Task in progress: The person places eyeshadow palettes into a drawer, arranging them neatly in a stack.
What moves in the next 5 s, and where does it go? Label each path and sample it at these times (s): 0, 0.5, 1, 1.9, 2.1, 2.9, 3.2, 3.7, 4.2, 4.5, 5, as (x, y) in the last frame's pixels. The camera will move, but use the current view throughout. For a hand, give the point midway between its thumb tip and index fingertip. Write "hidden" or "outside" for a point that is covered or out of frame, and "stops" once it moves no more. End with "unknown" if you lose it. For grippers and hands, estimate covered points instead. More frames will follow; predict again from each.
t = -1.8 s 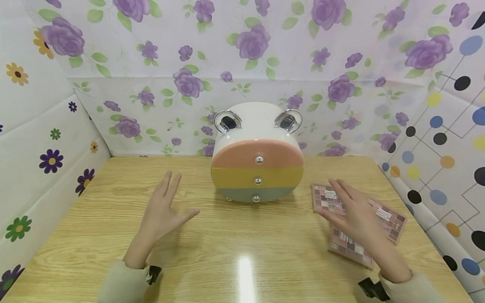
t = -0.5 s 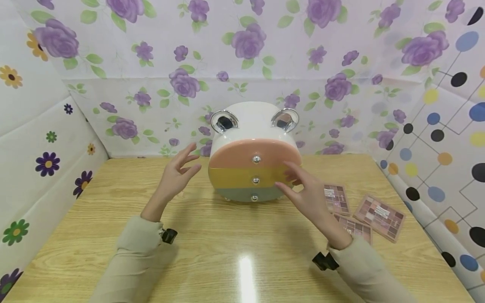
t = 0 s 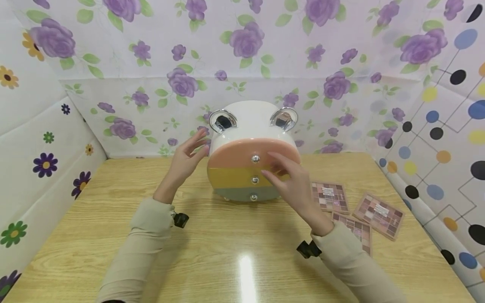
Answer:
peach drawer with silver knob: (254, 153) (254, 153) (254, 154) (255, 162) (255, 165) (257, 172) (258, 176) (259, 181) (260, 187) (260, 189) (260, 195)
left hand: (205, 139) (212, 130) (217, 128) (218, 129) (218, 129) (213, 141) (211, 145) stops
right hand: (262, 164) (250, 161) (249, 159) (250, 169) (251, 172) (253, 181) (253, 185) (255, 190) (257, 197) (257, 199) (257, 206)

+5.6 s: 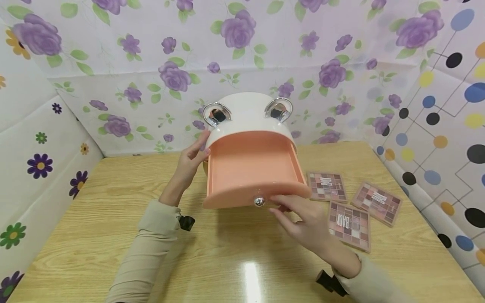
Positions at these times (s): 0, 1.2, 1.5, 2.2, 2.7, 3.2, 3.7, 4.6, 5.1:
pink eyeshadow palette: (327, 187) (327, 187) (327, 187) (327, 187) (327, 187) (325, 186) (326, 186) (329, 182) (331, 177)
right hand: (267, 203) (321, 186) (321, 181) (328, 179) (331, 181) (332, 183) (333, 182) (337, 171) (342, 163)

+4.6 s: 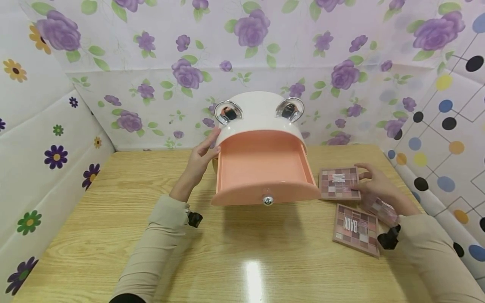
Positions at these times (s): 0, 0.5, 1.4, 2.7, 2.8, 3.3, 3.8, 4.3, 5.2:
pink eyeshadow palette: (339, 183) (342, 179) (350, 169) (347, 155) (343, 155) (323, 155) (307, 156) (292, 156) (266, 158)
right hand: (347, 174) (352, 166) (359, 157) (360, 142) (356, 141) (337, 141) (319, 141) (305, 141) (279, 144)

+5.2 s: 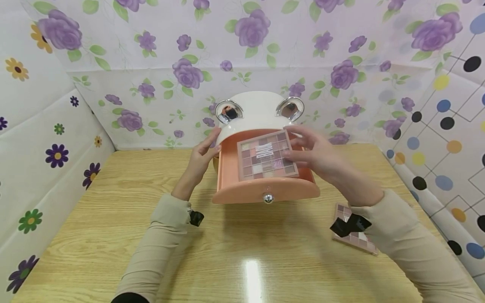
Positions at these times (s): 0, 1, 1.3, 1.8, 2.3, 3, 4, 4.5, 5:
pink eyeshadow palette: (267, 157) (248, 166) (246, 167) (246, 167) (247, 170) stops
right hand: (279, 143) (261, 154) (263, 154) (263, 153) (264, 161) (273, 158) (316, 163) (332, 172) (347, 183)

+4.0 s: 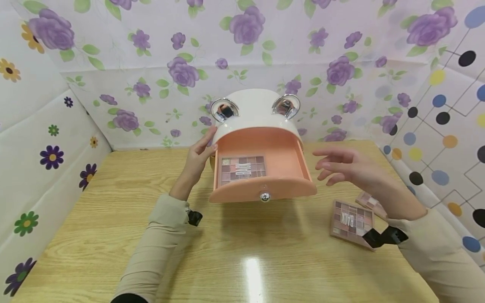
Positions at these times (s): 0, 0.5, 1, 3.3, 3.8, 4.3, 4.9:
pink eyeshadow palette: (380, 202) (380, 202) (380, 202) hidden (386, 202) (387, 198) (388, 194)
right hand: (312, 160) (329, 169) (345, 180) unknown

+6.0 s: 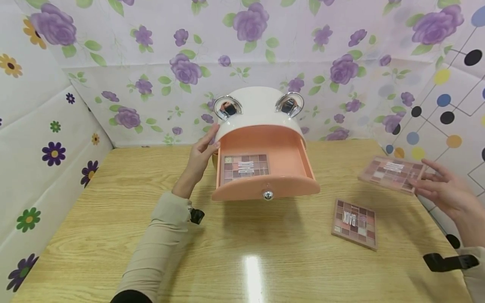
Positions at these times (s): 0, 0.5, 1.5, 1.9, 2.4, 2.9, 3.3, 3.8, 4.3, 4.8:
pink eyeshadow palette: (392, 173) (384, 167) (367, 152) (356, 150) (340, 148) (326, 149) (313, 152) (296, 155) (283, 156) (267, 160)

